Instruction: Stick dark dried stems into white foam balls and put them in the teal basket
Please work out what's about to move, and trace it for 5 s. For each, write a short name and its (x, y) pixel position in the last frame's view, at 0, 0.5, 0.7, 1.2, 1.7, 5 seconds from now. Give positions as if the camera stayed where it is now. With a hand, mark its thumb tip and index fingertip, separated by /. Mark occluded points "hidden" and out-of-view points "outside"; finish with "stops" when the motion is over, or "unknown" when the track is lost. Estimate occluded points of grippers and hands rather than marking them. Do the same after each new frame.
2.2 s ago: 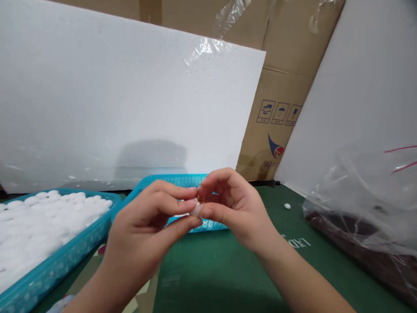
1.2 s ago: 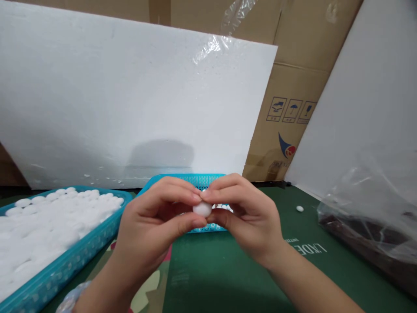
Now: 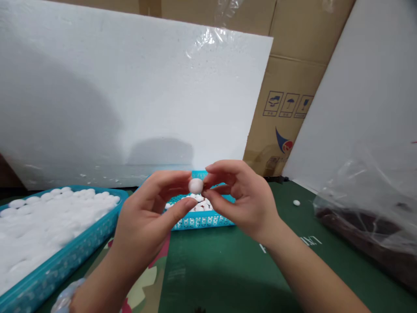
white foam ball: (196, 186) (195, 196) (194, 196) (197, 196) (185, 184) hidden
left hand: (192, 199)/(192, 179) (194, 195)/(200, 189) (195, 195)/(199, 188) (198, 197)/(202, 190) (189, 185)/(191, 178) outside
right hand: (205, 192)/(206, 180) (208, 204)/(204, 186) (206, 203)/(205, 185) (209, 202)/(211, 197) (220, 200)/(235, 199) unknown

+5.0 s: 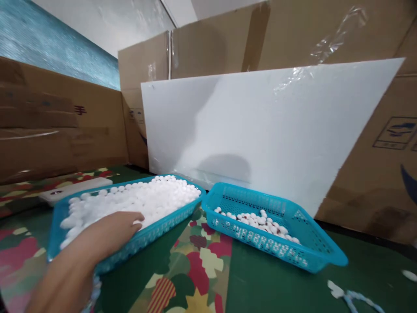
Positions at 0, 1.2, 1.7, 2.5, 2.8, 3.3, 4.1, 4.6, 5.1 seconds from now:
white foam ball: hidden hidden hidden (277, 210) (307, 214) (309, 218) (315, 234) (310, 236) (305, 242)
dark dried stem: hidden hidden hidden (318, 224) (336, 227) (336, 226) (339, 245) (335, 249) (321, 251)
left hand: (140, 215)/(146, 221) (157, 215)/(154, 210) (164, 209)/(165, 197) (276, 214)/(278, 204) (315, 223)/(305, 204) (311, 220)/(311, 208) (316, 243)/(329, 230) (315, 239)/(326, 250) (315, 252)/(320, 267)

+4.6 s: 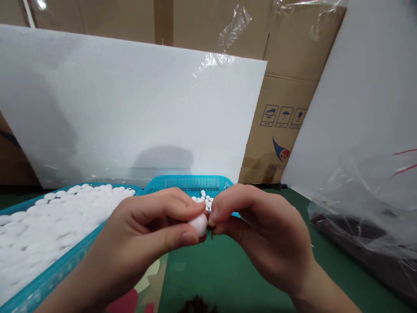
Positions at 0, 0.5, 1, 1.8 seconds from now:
white foam ball: (199, 224) (196, 233) (196, 243) (184, 216)
left hand: (204, 226)/(208, 235) (204, 239)/(205, 255) (206, 251)/(197, 269) (187, 222)/(185, 178)
right hand: (210, 214)/(218, 237) (207, 223)/(212, 247) unknown

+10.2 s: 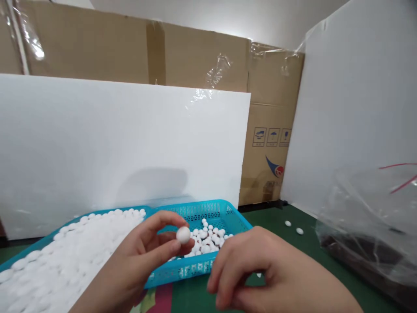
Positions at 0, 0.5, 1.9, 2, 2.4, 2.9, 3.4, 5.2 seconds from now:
white foam ball: (183, 235) (207, 246) (210, 235) (209, 235) (206, 238) (214, 237) (216, 238) (222, 250)
dark dried stem: hidden (228, 263) (227, 243) (226, 243) (225, 243) (231, 239) (234, 241) hidden
left hand: (189, 238)/(185, 229) (219, 262)/(212, 237) (211, 232)/(210, 231) (208, 231)/(209, 230) (197, 232)/(202, 228) (216, 233)/(217, 233) (219, 237)/(219, 235) (229, 254)/(219, 259)
right hand: (228, 289)/outside (220, 254)/(209, 272) (225, 234)/(225, 236) (224, 234)/(224, 236) (230, 234)/(226, 255) (252, 245)/(221, 256) unknown

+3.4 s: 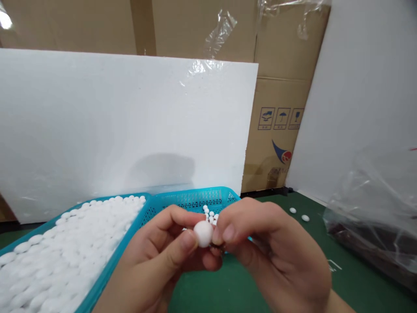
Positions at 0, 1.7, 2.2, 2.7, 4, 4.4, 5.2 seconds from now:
white foam ball: (203, 233) (210, 247) (216, 258) (217, 268) hidden (210, 273) (194, 251)
left hand: (206, 231)/(207, 228) (218, 253)/(205, 259) (228, 252)/(225, 268) unknown

